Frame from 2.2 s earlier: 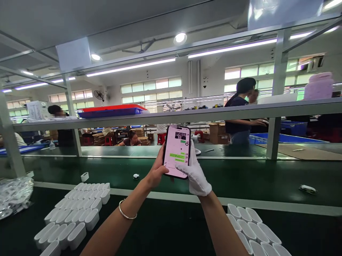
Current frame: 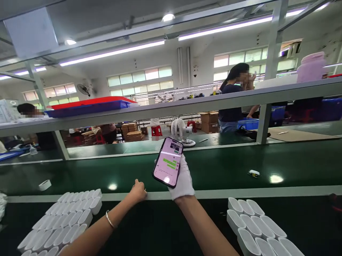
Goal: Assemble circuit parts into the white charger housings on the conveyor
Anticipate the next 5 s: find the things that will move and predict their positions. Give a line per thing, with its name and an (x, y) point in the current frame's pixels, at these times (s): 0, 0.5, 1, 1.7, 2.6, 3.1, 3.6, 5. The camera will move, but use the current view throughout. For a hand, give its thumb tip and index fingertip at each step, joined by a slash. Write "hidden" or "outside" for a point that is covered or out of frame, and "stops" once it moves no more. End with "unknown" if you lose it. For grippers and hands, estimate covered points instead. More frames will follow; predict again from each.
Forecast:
black smartphone: (168, 162) (165, 165) (164, 162) (162, 165) (163, 164) (164, 164) (166, 164) (165, 101)
left hand: (147, 189)/(144, 187) (160, 178)/(158, 157) (157, 178)/(159, 161) (154, 168)/(159, 167) (151, 168)/(159, 166) (168, 187)/(160, 166) (173, 200)/(152, 151) (116, 195)/(125, 187)
right hand: (180, 153)/(172, 150) (179, 153)/(170, 151) (177, 155)/(176, 147) (172, 158)/(176, 146) (175, 158)/(177, 146) (176, 158)/(179, 145) (180, 158)/(182, 144) (188, 90)/(172, 102)

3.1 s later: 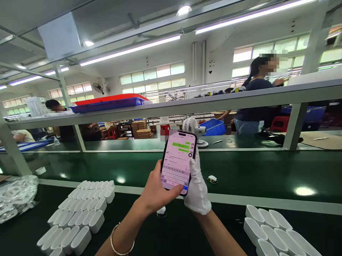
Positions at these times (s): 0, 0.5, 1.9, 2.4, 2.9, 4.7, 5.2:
black smartphone: (178, 162) (181, 163) (181, 98) (175, 100) stops
white charger housing: hidden hidden hidden hidden (93, 210) (150, 238) (149, 239)
left hand: (182, 186)/(174, 164) (187, 199)/(166, 149) (132, 188)/(139, 181) (137, 193)/(142, 197) (98, 211)/(102, 206) (148, 249)/(157, 219) outside/(155, 224)
right hand: (192, 157)/(194, 144) (197, 158)/(198, 143) (208, 86)/(188, 99) (165, 142)/(169, 136) (162, 220)/(157, 205) unknown

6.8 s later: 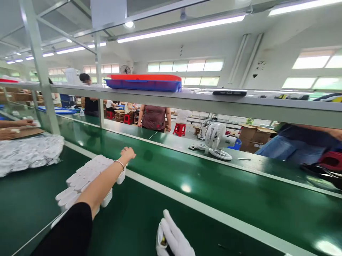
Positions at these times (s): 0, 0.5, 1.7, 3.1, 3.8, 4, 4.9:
white charger housing: (161, 242) (163, 240) (173, 253) (164, 244) (163, 243) (162, 245) outside
black tweezers: (231, 250) (231, 250) hidden (191, 237) (195, 240) (197, 241) (199, 253)
left hand: (137, 154)/(134, 150) (149, 168)/(148, 165) (163, 229)/(163, 207) outside/(173, 239) outside/(173, 241) outside/(173, 245) unknown

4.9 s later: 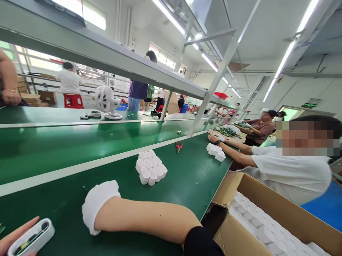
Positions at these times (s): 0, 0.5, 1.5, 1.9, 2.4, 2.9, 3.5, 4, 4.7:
circuit board with white pad: outside outside outside (20, 231) (40, 216) (8, 235) (2, 245) (4, 249) (16, 236)
white charger housing: hidden hidden outside outside outside outside outside outside (3, 238)
right hand: (86, 222)/(84, 209) (22, 247)/(19, 244) outside (31, 229)/outside (31, 223)/(29, 209) (10, 239)/outside (4, 245)/outside outside outside

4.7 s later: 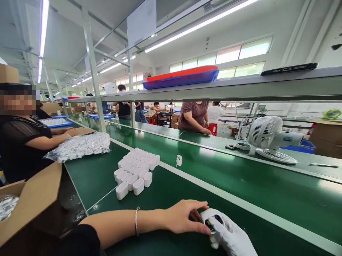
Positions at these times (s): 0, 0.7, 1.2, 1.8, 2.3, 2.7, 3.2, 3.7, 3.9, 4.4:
circuit board with white pad: (210, 223) (211, 220) (214, 225) (213, 220) (211, 216) (220, 224) (220, 225) hidden hidden hidden
white charger housing: (211, 219) (211, 221) (214, 228) (213, 223) (211, 219) (219, 227) (219, 228) (206, 209) (204, 206) (207, 212)
black tweezers: (263, 255) (263, 255) (263, 255) (243, 224) (242, 227) (242, 228) (254, 229) hidden hidden hidden
left hand: (214, 237)/(213, 206) (210, 236)/(214, 227) (208, 241)/(212, 221) (207, 237)/(209, 221) (206, 230)/(206, 214) (208, 238)/(209, 222) (205, 235)/(208, 221) (194, 195)/(196, 209) (192, 192)/(195, 204) (201, 205)/(197, 197)
right hand: (208, 211)/(204, 215) (202, 213)/(212, 240) (252, 246)/outside (233, 216)/(238, 217) (231, 212)/(236, 222) (229, 212)/(234, 222) (240, 209)/(240, 219) (234, 236)/(231, 225) (232, 234)/(231, 223) (215, 232)/(210, 203)

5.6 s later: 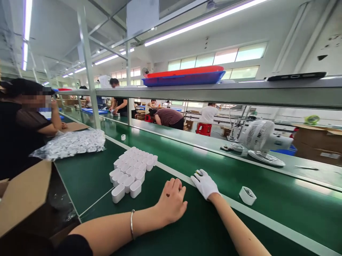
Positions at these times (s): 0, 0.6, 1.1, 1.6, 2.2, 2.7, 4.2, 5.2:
circuit board with white pad: (199, 173) (214, 194) (235, 223) (216, 223) (219, 235) (217, 233) (209, 225) (212, 233)
white charger housing: hidden (187, 200) (186, 201) (190, 214) (195, 215) (196, 221) (201, 224) (203, 231)
black tweezers: hidden hidden outside outside hidden hidden (236, 218) (224, 220)
left hand: (186, 201)/(187, 191) (191, 212)/(189, 191) (191, 214)/(189, 196) (198, 228)/(191, 210) (190, 224)/(203, 202) (195, 224)/(205, 211) (199, 220)/(205, 221) (205, 241)/(206, 236)
right hand: (193, 176)/(193, 175) (224, 207)/(222, 201) (228, 221)/(223, 203) (210, 225)/(206, 213) (208, 235)/(206, 221) (205, 234)/(199, 216) (228, 207)/(233, 211) (214, 209)/(218, 212)

